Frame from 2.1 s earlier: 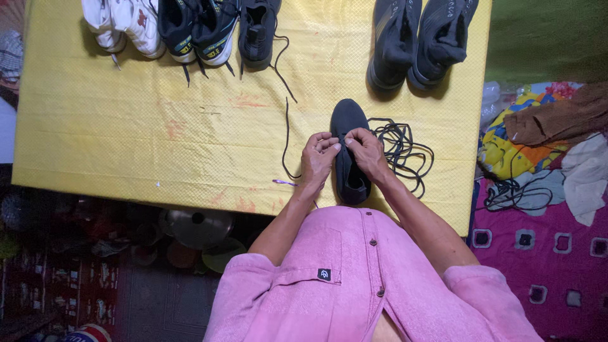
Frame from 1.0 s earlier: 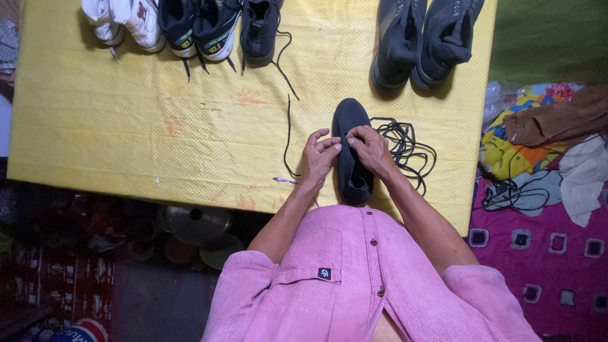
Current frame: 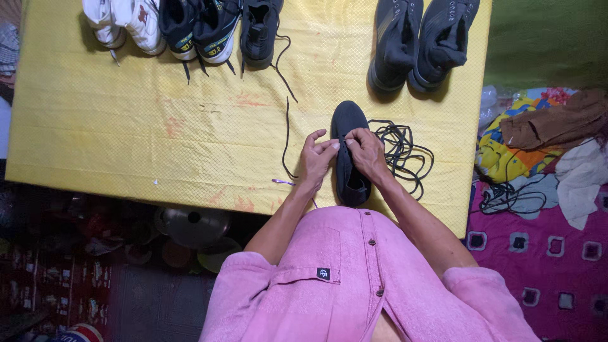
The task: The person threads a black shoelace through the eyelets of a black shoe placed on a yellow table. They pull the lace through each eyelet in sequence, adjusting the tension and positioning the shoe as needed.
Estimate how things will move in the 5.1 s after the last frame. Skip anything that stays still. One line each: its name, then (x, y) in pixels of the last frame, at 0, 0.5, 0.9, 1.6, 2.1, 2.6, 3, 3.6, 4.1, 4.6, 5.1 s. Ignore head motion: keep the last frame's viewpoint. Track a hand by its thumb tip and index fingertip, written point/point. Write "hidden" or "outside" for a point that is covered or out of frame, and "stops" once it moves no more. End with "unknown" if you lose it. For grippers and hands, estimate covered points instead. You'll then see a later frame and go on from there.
left hand: (336, 146)/(324, 132) (336, 148)/(324, 132) (338, 149)/(323, 131) (350, 152)/(327, 126) (336, 149)/(320, 126) (333, 150)/(316, 129) (333, 151)/(317, 130) (332, 152)/(315, 129) (334, 150)/(318, 129) (326, 143)/(314, 127) (291, 142)/(279, 129)
right hand: (349, 139)/(350, 139) (349, 142)/(349, 142) (347, 143)/(348, 140) (352, 142)/(348, 136) (344, 143)/(346, 140) (343, 143)/(346, 142) (343, 143)/(346, 142) (342, 143)/(343, 142) (340, 142)/(343, 143) (349, 147)/(348, 135) (398, 130)/(399, 115)

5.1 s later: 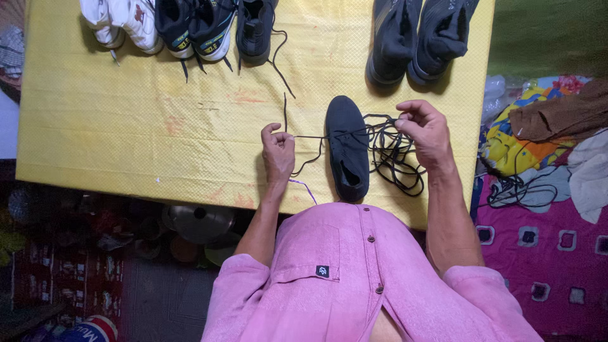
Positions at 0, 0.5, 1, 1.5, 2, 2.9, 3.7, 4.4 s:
black knit shoe: (348, 149) (345, 149) (344, 149) (338, 150) (334, 148) (357, 144) (354, 144) (352, 145)
black shoelace: (338, 136) (337, 136) (337, 134) (331, 140) (319, 143) (315, 138) (337, 134) (332, 135)
left hand: (290, 137)/(278, 125) (311, 142)/(314, 127) (325, 142)/(324, 128) (298, 153)/(300, 145) (313, 154)/(312, 150) (267, 143)/(265, 143) (336, 139)/(337, 131) (308, 139)/(311, 136)
right hand: (397, 123)/(398, 108) (380, 122)/(381, 105) (377, 120)/(375, 104) (371, 121)/(371, 109) (331, 155)/(341, 152) (350, 146)/(352, 151) (361, 151)/(373, 143) (363, 149)/(376, 142)

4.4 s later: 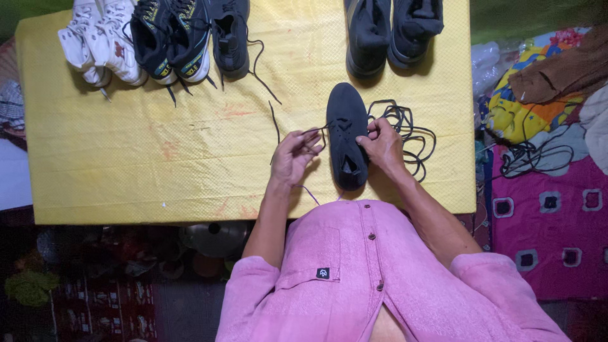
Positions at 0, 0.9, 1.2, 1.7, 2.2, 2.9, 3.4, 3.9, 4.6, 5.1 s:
left hand: (300, 139)/(303, 135) (324, 134)/(321, 113) (312, 128)/(309, 112) (288, 96)/(289, 82) (283, 96)/(278, 84) (337, 133)/(336, 107) (333, 133)/(333, 116) (331, 125)/(336, 116) (335, 142)/(334, 123) (336, 137)/(332, 125)
right hand: (358, 139)/(371, 130) (358, 139)/(370, 130) (359, 139)/(369, 130) (355, 131)/(362, 121) (322, 146)/(322, 142) (346, 129)/(342, 125) (345, 128)/(346, 124) (341, 155)/(348, 138) (348, 156)/(351, 141) (355, 151)/(361, 147)

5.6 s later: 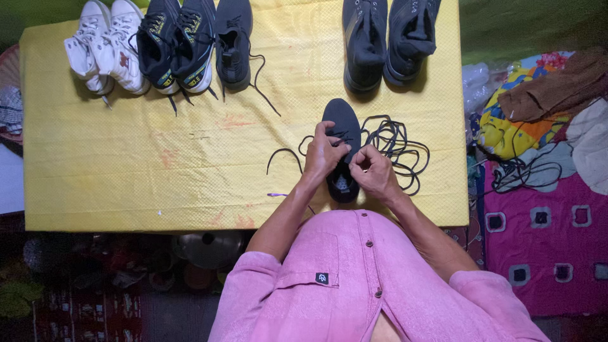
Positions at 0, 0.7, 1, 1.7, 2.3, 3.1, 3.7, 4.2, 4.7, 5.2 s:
left hand: (349, 147)/(331, 125) (347, 145)/(332, 133) (344, 145)/(337, 133) (337, 139)/(337, 136) stops
right hand: (352, 165)/(358, 163) (355, 143)/(351, 143) (350, 143)/(350, 144) (354, 144)/(351, 139) (355, 144)/(352, 141) (352, 146)/(350, 141) (348, 147)/(348, 143) stops

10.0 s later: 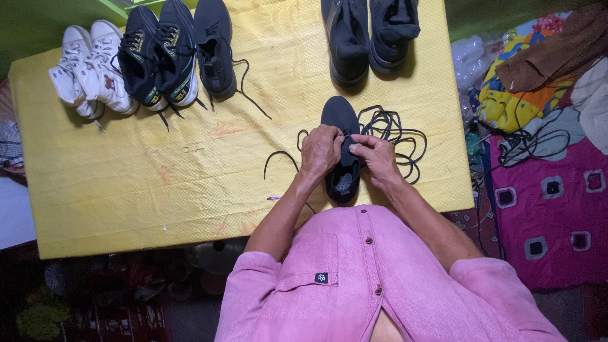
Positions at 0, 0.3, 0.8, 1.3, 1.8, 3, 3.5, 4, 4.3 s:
black knit shoe: (343, 149) (343, 149) (343, 149) (341, 151) (342, 151) (336, 152) (333, 155) stops
black shoelace: (343, 136) (343, 136) (343, 137) (343, 138) (343, 138) (336, 142) (334, 142) (331, 145) (328, 144)
left hand: (342, 137)/(338, 136) (342, 136)/(338, 135) (341, 136)/(338, 136) (338, 138)/(340, 135) (342, 136)/(338, 134) (334, 140)/(332, 139) (332, 143)/(331, 138) (327, 143)/(324, 144) (323, 144)/(322, 142)
right hand: (352, 148)/(351, 138) (351, 148)/(351, 140) (347, 150)/(348, 142) (346, 152)/(348, 139) (346, 151)/(347, 142) (339, 161)/(342, 145) (338, 163)/(337, 140) (334, 164)/(334, 150) (334, 164)/(333, 150)

